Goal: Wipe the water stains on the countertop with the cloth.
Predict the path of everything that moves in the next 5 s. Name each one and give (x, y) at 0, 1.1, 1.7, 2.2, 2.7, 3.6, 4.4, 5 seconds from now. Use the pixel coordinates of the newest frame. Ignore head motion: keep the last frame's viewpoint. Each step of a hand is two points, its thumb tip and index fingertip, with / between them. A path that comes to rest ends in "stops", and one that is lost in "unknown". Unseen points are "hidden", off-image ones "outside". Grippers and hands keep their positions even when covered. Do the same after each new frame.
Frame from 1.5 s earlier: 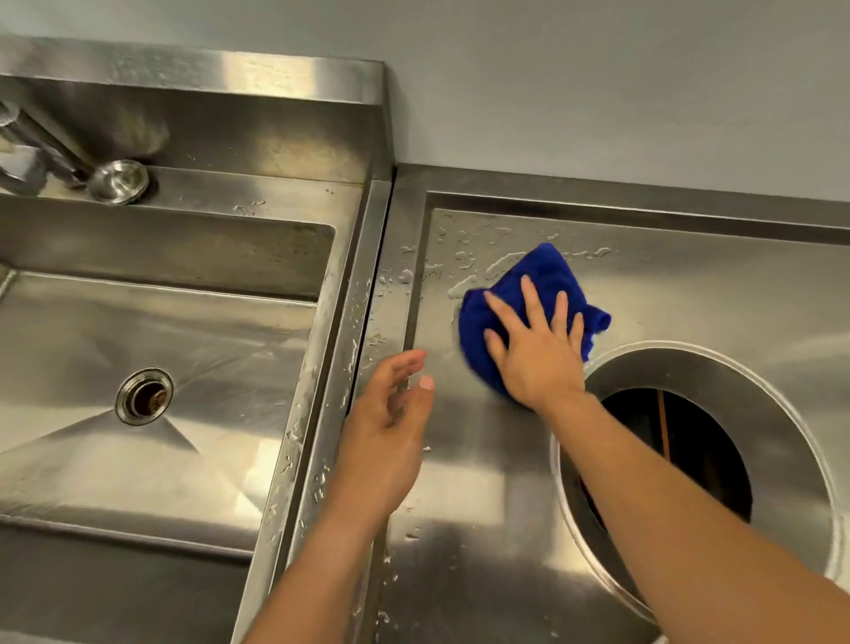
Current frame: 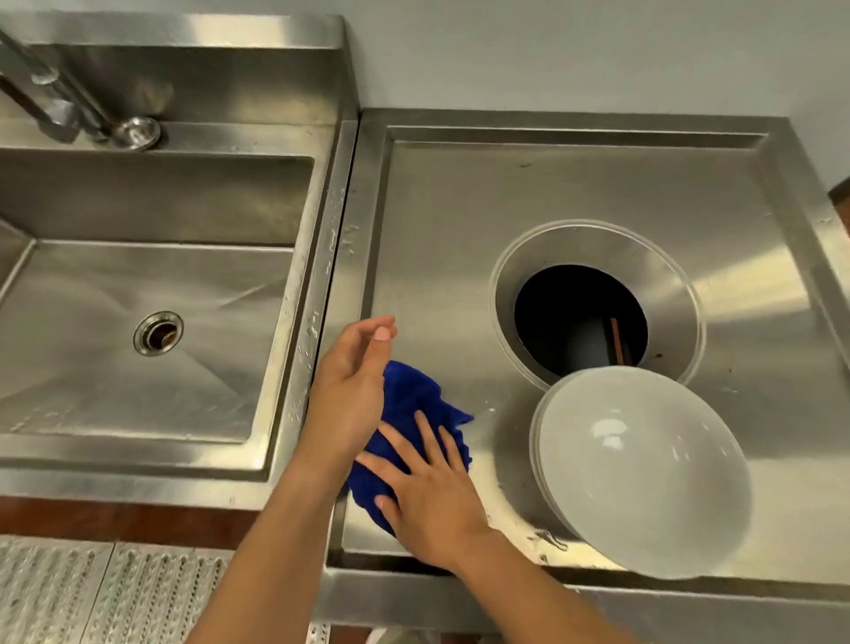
blue cloth: (409, 438) (337, 338) (358, 246) (415, 158) (536, 173) (540, 173) (754, 201) (807, 329)
left hand: (381, 327)/(397, 314) (264, 283)/(290, 278) (331, 218)/(347, 210) (408, 150)/(408, 142) (527, 177)/(528, 164) (533, 174)/(533, 160) (754, 203)/(748, 194) (808, 338)/(801, 325)
right hand: (379, 493)/(360, 443) (294, 395)/(298, 378) (333, 281)/(328, 258) (400, 187)/(393, 160) (515, 199)/(511, 177) (523, 195)/(516, 168) (745, 216)/(732, 196) (793, 358)/(774, 328)

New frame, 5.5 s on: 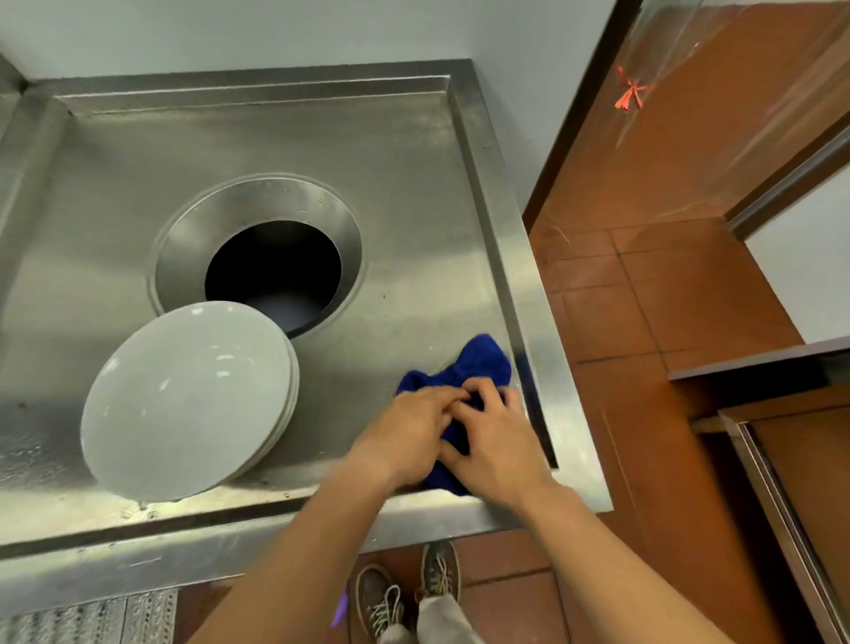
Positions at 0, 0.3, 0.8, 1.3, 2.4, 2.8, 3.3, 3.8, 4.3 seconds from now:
blue cloth: (458, 398) (368, 434) (435, 375) (500, 332) (293, 461) (230, 506) (177, 513) (114, 512) outside
left hand: (442, 415)/(467, 389) (349, 455)/(369, 421) (432, 393)/(439, 347) (486, 354)/(494, 326) (283, 488)/(264, 436) (210, 517)/(199, 467) (154, 520)/(147, 465) (77, 530)/(85, 462) outside
right hand: (437, 442)/(442, 416) (342, 478)/(339, 454) (429, 402)/(417, 379) (494, 365)/(478, 337) (295, 493)/(254, 468) (226, 532)/(210, 485) (176, 535)/(153, 482) (103, 557)/(83, 496) outside

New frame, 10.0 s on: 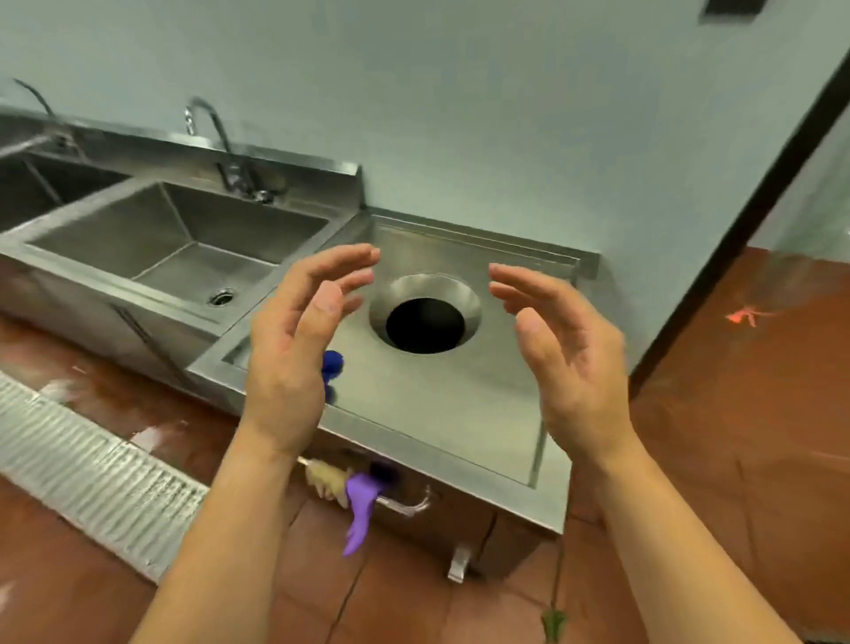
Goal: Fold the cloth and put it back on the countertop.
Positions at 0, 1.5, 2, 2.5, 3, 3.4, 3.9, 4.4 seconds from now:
blue cloth: (331, 367) (318, 329) (359, 259) (431, 269) (485, 313) (520, 348) (518, 355) (511, 423)
left hand: (328, 265)/(360, 237) (312, 317)/(319, 309) (369, 233)/(373, 218) (436, 237)/(441, 265) (483, 307)/(496, 287) (503, 335)/(498, 312) (499, 331)/(485, 343) (487, 378)/(491, 364)
right hand: (516, 308)/(497, 273) (319, 314)/(322, 302) (382, 236)/(377, 231) (464, 234)/(462, 247) (524, 306)/(522, 312) (544, 343)/(555, 312) (558, 339)/(566, 351) (541, 389)/(548, 380)

